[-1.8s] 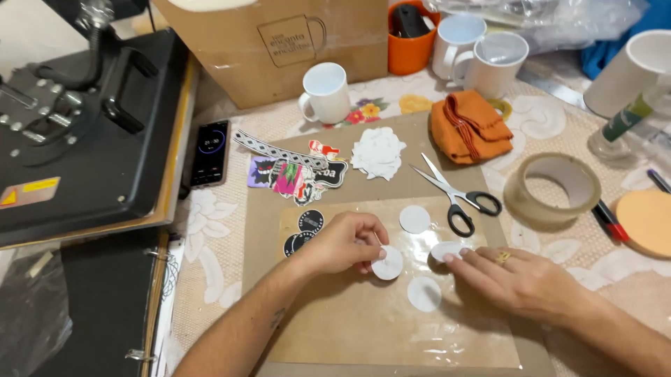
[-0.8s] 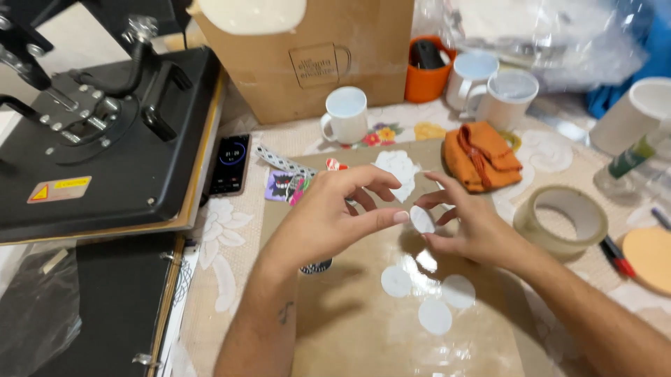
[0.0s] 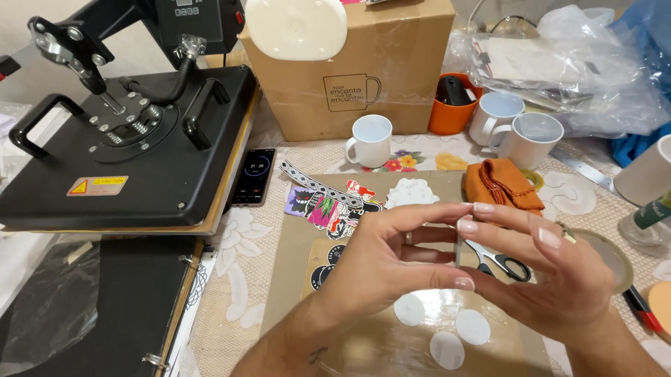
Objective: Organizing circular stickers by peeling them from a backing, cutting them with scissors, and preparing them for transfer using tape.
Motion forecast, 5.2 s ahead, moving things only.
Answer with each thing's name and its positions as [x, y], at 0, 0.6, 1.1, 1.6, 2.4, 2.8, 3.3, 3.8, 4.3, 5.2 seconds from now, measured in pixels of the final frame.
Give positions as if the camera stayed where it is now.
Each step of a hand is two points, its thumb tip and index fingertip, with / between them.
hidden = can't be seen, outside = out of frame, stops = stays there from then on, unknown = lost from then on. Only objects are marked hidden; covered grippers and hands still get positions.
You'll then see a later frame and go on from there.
stack of round black-and-white stickers: [458, 249] [459, 245] [461, 239] [458, 260] [435, 239] [447, 242] [441, 250] [454, 260] [449, 268] [459, 259]
left hand: [466, 284]/[474, 210] [465, 289]/[467, 213] [464, 284]/[463, 210] [451, 300]/[471, 241] [426, 279]/[448, 215] [453, 280]/[460, 213] [446, 289]/[452, 221] [456, 300]/[466, 232] [455, 310]/[470, 229] [449, 262]/[467, 223]
right hand: [460, 282]/[539, 237] [461, 283]/[555, 241] [460, 278]/[559, 247] [474, 271]/[493, 231] [436, 284]/[410, 250] [478, 216]/[535, 179] [446, 297]/[419, 268] [447, 271]/[445, 266] [454, 287]/[534, 246] [450, 283]/[532, 257]

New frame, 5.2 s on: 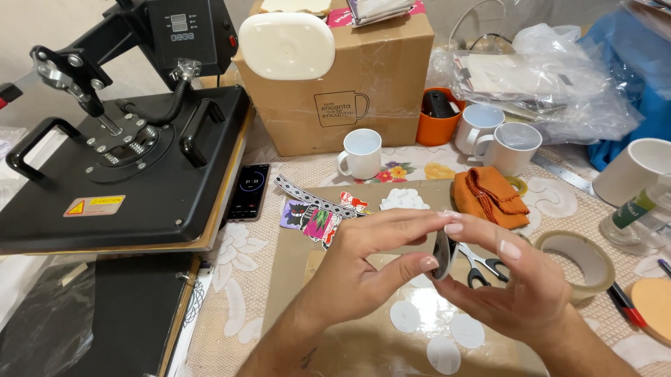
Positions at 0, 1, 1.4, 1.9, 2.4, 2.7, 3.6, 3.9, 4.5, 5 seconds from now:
stack of round black-and-white stickers: [442, 254] [460, 247] [507, 222] [594, 207] [556, 213] [538, 223] [466, 259] [467, 247] [483, 244] [525, 210]
round white-backed sticker: hidden [431, 244] [442, 235] [449, 301] stops
round white-backed sticker: hidden hidden hidden hidden hidden hidden hidden hidden [476, 238] [462, 217]
left hand: [434, 257]/[448, 221] [409, 226]/[419, 227] [411, 233]/[407, 227] [436, 310]/[432, 323] [428, 292]/[430, 290] outside/[389, 376] [465, 262]/[447, 253] [475, 264]/[461, 210] [460, 234]/[463, 221] [433, 213]/[433, 209]
right hand: [439, 281]/[506, 248] [442, 278]/[518, 233] [485, 252]/[585, 174] [553, 240]/[622, 170] [521, 251]/[656, 151] [510, 265]/[623, 161] [471, 284]/[514, 251] [477, 283]/[539, 241] [478, 284]/[558, 188] [502, 242]/[595, 150]

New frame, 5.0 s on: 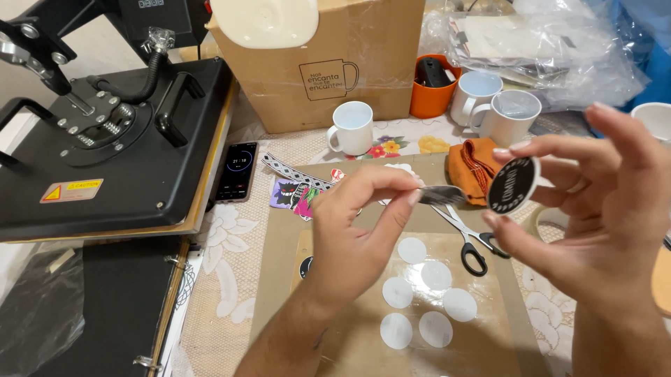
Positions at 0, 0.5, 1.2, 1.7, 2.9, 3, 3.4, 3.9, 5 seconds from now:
stack of round black-and-white stickers: [513, 185] [557, 180] [481, 209] [455, 224] [452, 214] [453, 214] [467, 183] [549, 159] [520, 176]
round white-backed sticker: [441, 195] [385, 267] [379, 264] [392, 266] stops
round white-backed sticker: hidden hidden hidden hidden hidden hidden [428, 181] [446, 273] [459, 251]
black-handled scissors: [460, 225] [460, 225] [460, 225] [460, 225] [460, 225] [460, 225] [460, 225] [460, 225] [485, 237]
left hand: [414, 192]/[414, 187] [391, 307]/[385, 303] [379, 270]/[370, 285] [423, 220]/[413, 177] [452, 242]/[456, 180] [451, 238]/[457, 181] [426, 190]/[445, 152] [448, 272]/[449, 266] [466, 217]/[462, 217]
right hand: [488, 220]/[590, 116] [525, 219]/[664, 108] [475, 251]/[527, 143] [451, 262]/[500, 154] [445, 256]/[509, 169] [452, 259]/[508, 165] [478, 206]/[514, 157] [555, 170]/[641, 113] [527, 187]/[617, 122]

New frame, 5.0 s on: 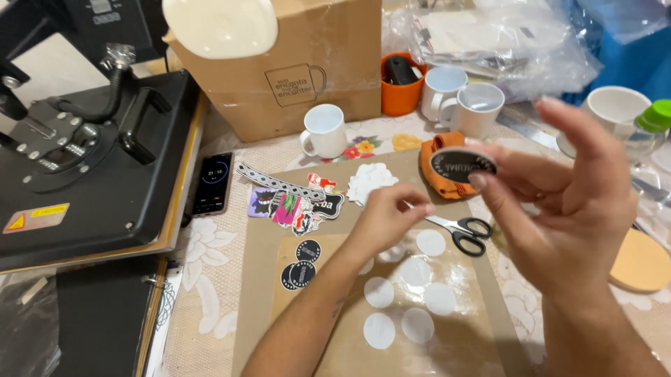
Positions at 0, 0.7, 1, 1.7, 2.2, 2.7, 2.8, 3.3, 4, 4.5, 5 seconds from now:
stack of round black-and-white stickers: [463, 164] [406, 192] [406, 195] [408, 196] [409, 198] [403, 183] [402, 182] [382, 179] [370, 194] [388, 207] [423, 232]
round black Curry sticker with white back: hidden hidden hidden hidden hidden [406, 191] [408, 188] [424, 164] [455, 266] [431, 250] [443, 250]
black-handled scissors: [451, 225] [433, 221] stops
left hand: [433, 207]/[430, 207] [415, 224]/[410, 163] [420, 229]/[416, 170] [417, 227]/[415, 168] [416, 231]/[412, 169] [410, 212]/[402, 155] [409, 209]/[403, 155] [391, 211]/[386, 157] [381, 231]/[371, 164] [394, 245]/[390, 177] [431, 256]/[432, 222]
right hand: [472, 175]/[542, 107] [402, 232]/[461, 151] [409, 230]/[446, 150] [419, 236]/[452, 143] [427, 236]/[452, 137] [429, 196]/[458, 136] [428, 197]/[462, 129] [448, 175]/[496, 103] [468, 287]/[460, 254] [458, 208]/[508, 147] [442, 264]/[449, 205]

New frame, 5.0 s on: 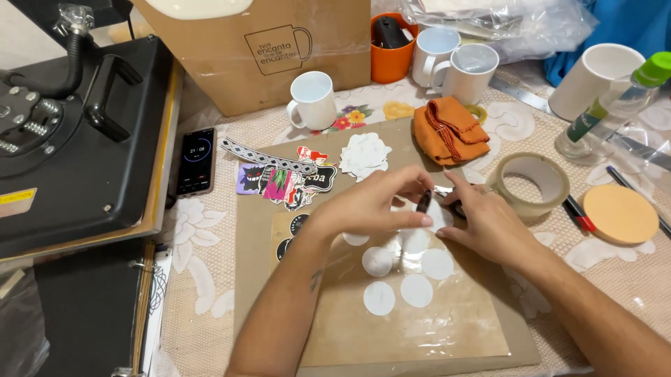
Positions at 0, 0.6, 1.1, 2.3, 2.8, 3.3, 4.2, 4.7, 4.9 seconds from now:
stack of round black-and-white stickers: [425, 202] [415, 218] [410, 216] [432, 177] [433, 176] [427, 164] [421, 171] [358, 147] [358, 149]
round black Curry sticker with white back: [441, 220] [448, 228] [458, 234] stops
left hand: [434, 225]/[433, 192] [416, 238]/[417, 214] [410, 232]/[415, 209] [438, 209]/[439, 149] [438, 209]/[442, 148] [435, 198]/[434, 142] [424, 200]/[429, 152] [370, 183]/[361, 121] [372, 186]/[361, 120]
right hand: [440, 235]/[446, 175] [467, 245]/[447, 185] [456, 241]/[450, 189] [435, 214]/[477, 129] [439, 220]/[476, 120] [451, 201]/[496, 123] [464, 186]/[525, 118] [380, 206]/[390, 207] [383, 213]/[386, 213]

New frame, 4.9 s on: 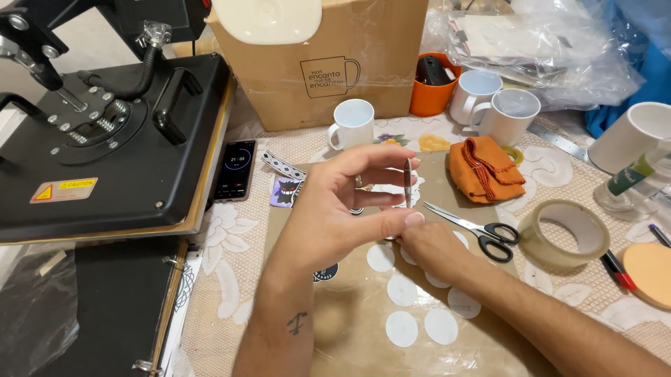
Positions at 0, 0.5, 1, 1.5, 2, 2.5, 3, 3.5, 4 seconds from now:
stack of round black-and-white stickers: [408, 183] [433, 200] [440, 206] [438, 205] [436, 203] [445, 210] [442, 207] [447, 206] [454, 205]
left hand: [418, 220]/[412, 157] [438, 237]/[438, 178] [444, 243]/[451, 186] [447, 241]/[452, 186] [447, 238]/[451, 182] [442, 254]/[455, 177] [447, 246]/[457, 197] [450, 240]/[457, 193] [447, 237]/[456, 184]
right hand: [407, 243]/[411, 243] [446, 271]/[535, 170] [434, 250]/[504, 158] [437, 252]/[502, 158] [440, 245]/[494, 151] [452, 235]/[506, 147] [458, 232]/[493, 143] [450, 236]/[488, 149] [466, 226]/[489, 141]

